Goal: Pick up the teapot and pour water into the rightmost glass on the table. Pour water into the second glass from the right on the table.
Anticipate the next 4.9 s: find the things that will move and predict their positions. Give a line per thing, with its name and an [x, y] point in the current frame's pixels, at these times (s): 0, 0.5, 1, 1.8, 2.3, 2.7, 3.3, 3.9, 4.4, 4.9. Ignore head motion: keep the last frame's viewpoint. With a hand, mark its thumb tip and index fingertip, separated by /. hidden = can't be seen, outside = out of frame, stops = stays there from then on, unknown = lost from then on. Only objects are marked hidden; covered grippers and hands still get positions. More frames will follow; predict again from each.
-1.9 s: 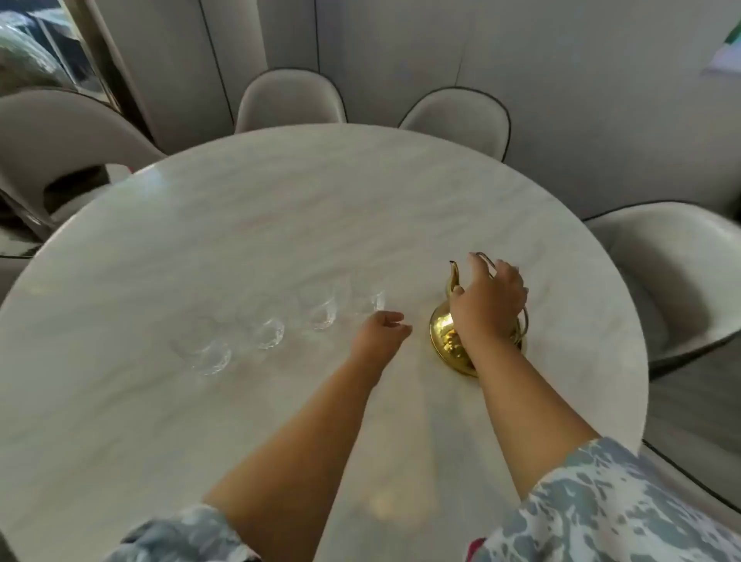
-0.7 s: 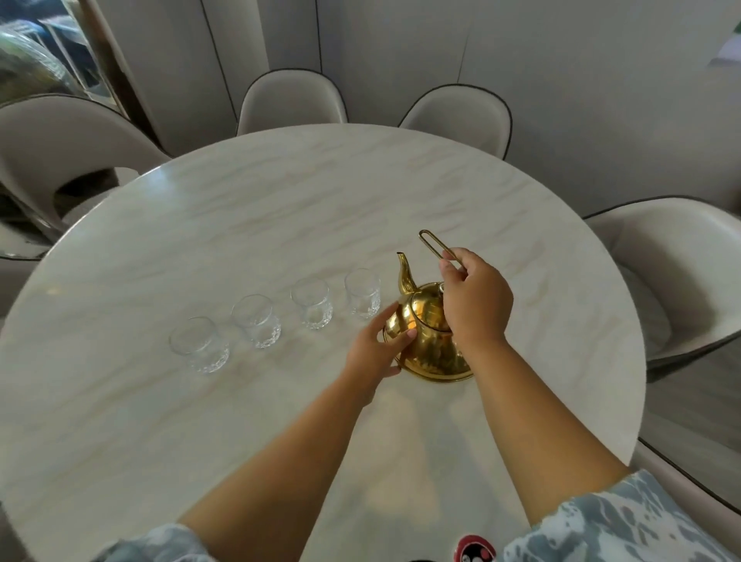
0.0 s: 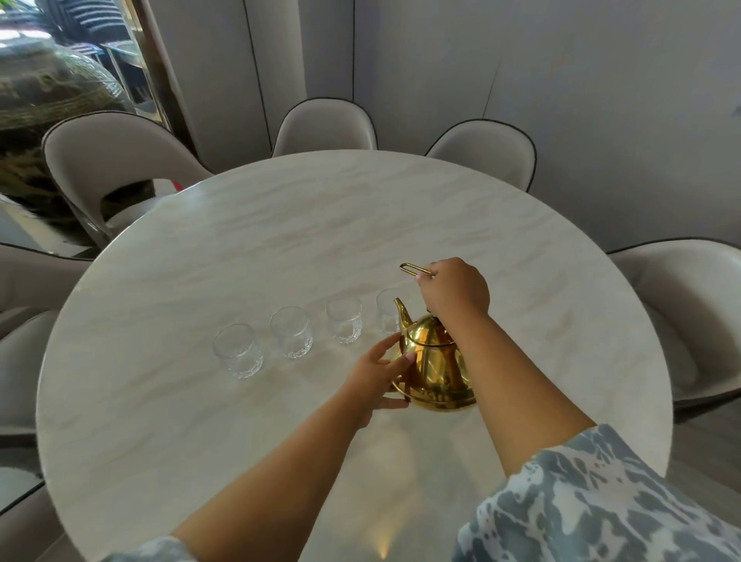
gold metal teapot: [437, 363] [435, 356] [439, 353] [441, 353] [445, 351] [445, 352] [446, 353] [445, 356] [431, 362] [387, 360]
left hand: [416, 356]/[403, 337] [414, 348]/[403, 332] [419, 347]/[407, 333] [425, 346]/[412, 335] [428, 343]/[416, 333] [426, 343]/[417, 334] [426, 343]/[417, 335] [425, 347]/[415, 337] [414, 354]/[401, 337] [368, 349]/[356, 335]
right hand: [426, 269]/[429, 274] [424, 263]/[425, 270] [427, 261]/[421, 253] [422, 262]/[421, 256] [426, 261]/[424, 255] [425, 260]/[421, 255] [427, 262]/[419, 259] [430, 265]/[424, 264] [420, 269]/[420, 258] [365, 263]/[366, 252]

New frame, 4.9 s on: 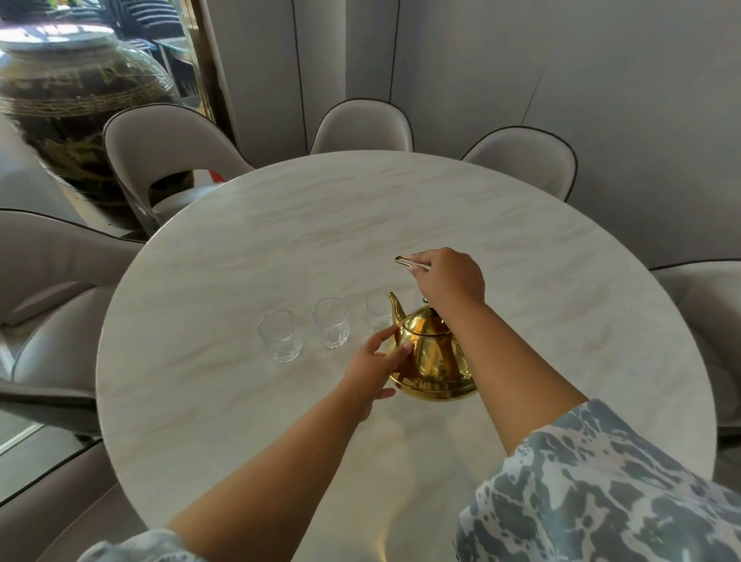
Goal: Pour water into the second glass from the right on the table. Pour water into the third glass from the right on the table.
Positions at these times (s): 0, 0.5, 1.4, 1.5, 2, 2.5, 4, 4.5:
gold metal teapot: [433, 353] [426, 351] [436, 348] [437, 348] [439, 348] [440, 346] [431, 360] [394, 362]
left hand: [412, 342]/[399, 329] [407, 342]/[396, 342] [411, 340]/[410, 344] [412, 339]/[410, 344] [413, 339]/[411, 346] [414, 337]/[411, 345] [410, 350]/[394, 346] [373, 357]/[358, 351]
right hand: [416, 258]/[416, 249] [404, 258]/[403, 253] [417, 257]/[414, 259] [419, 257]/[416, 258] [416, 256]/[415, 255] [415, 255]/[414, 252] [415, 264]/[414, 262] [370, 264]/[369, 258]

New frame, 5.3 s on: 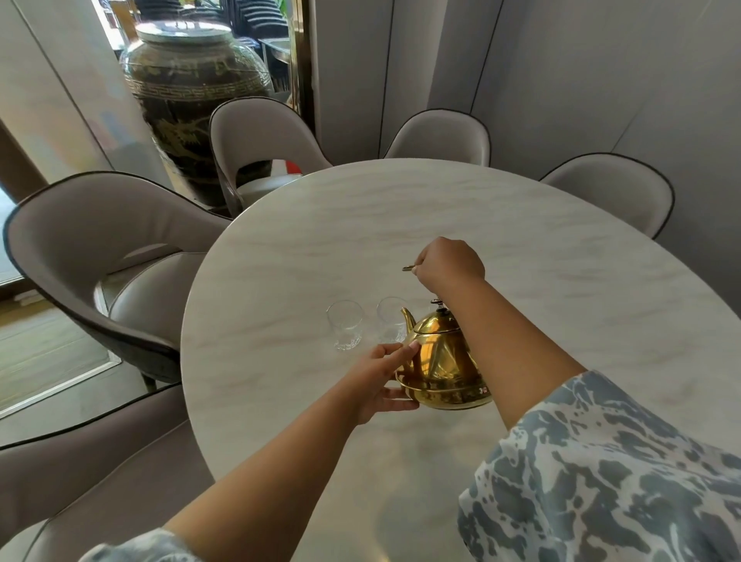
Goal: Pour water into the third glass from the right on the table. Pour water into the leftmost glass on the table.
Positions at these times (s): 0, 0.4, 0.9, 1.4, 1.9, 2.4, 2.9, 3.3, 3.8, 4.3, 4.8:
gold metal teapot: [443, 360] [446, 362] [448, 361] [449, 360] [449, 360] [449, 357] [442, 367] [421, 366] [393, 367] [395, 364] [399, 360]
left hand: [421, 349]/[413, 356] [421, 349]/[415, 356] [422, 349]/[416, 356] [424, 345]/[417, 354] [422, 342]/[417, 353] [420, 341]/[415, 351] [420, 354]/[409, 352] [397, 357]/[384, 350] [366, 356]/[361, 360] [365, 354]/[363, 363] [366, 349]/[365, 359]
right hand: [423, 268]/[422, 268] [425, 268]/[423, 266] [420, 266]/[424, 264] [423, 265]/[426, 268] [425, 264]/[428, 268] [431, 262]/[433, 266] [428, 269]/[424, 268] [405, 265]/[403, 262] [367, 272]/[366, 273] [359, 270]/[365, 268] [369, 265]/[370, 267]

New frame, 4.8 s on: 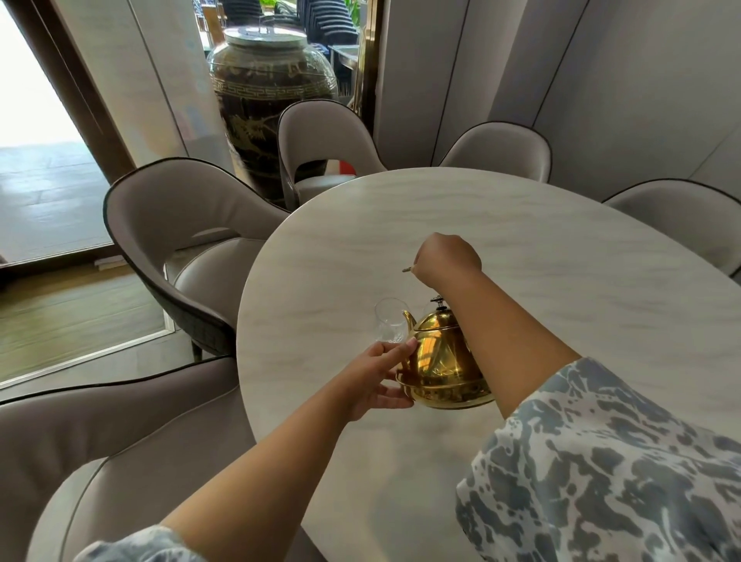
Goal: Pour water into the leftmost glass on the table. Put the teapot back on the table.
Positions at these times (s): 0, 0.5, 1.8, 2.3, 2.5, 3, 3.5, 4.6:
gold metal teapot: [445, 359] [446, 359] [447, 355] [447, 358] [445, 368] [455, 401] [575, 431] [636, 409]
left hand: [416, 343]/[411, 354] [418, 341]/[413, 353] [417, 336]/[414, 351] [418, 341]/[412, 353] [421, 353]/[411, 354] [426, 373]/[409, 358] [526, 397]/[525, 401] [602, 398]/[588, 390]
right hand: [426, 265]/[426, 267] [422, 265]/[425, 264] [432, 260]/[430, 261] [426, 263]/[429, 265] [430, 271]/[429, 272] [474, 314]/[482, 318] [618, 351]/[615, 362] [679, 356]/[680, 366]

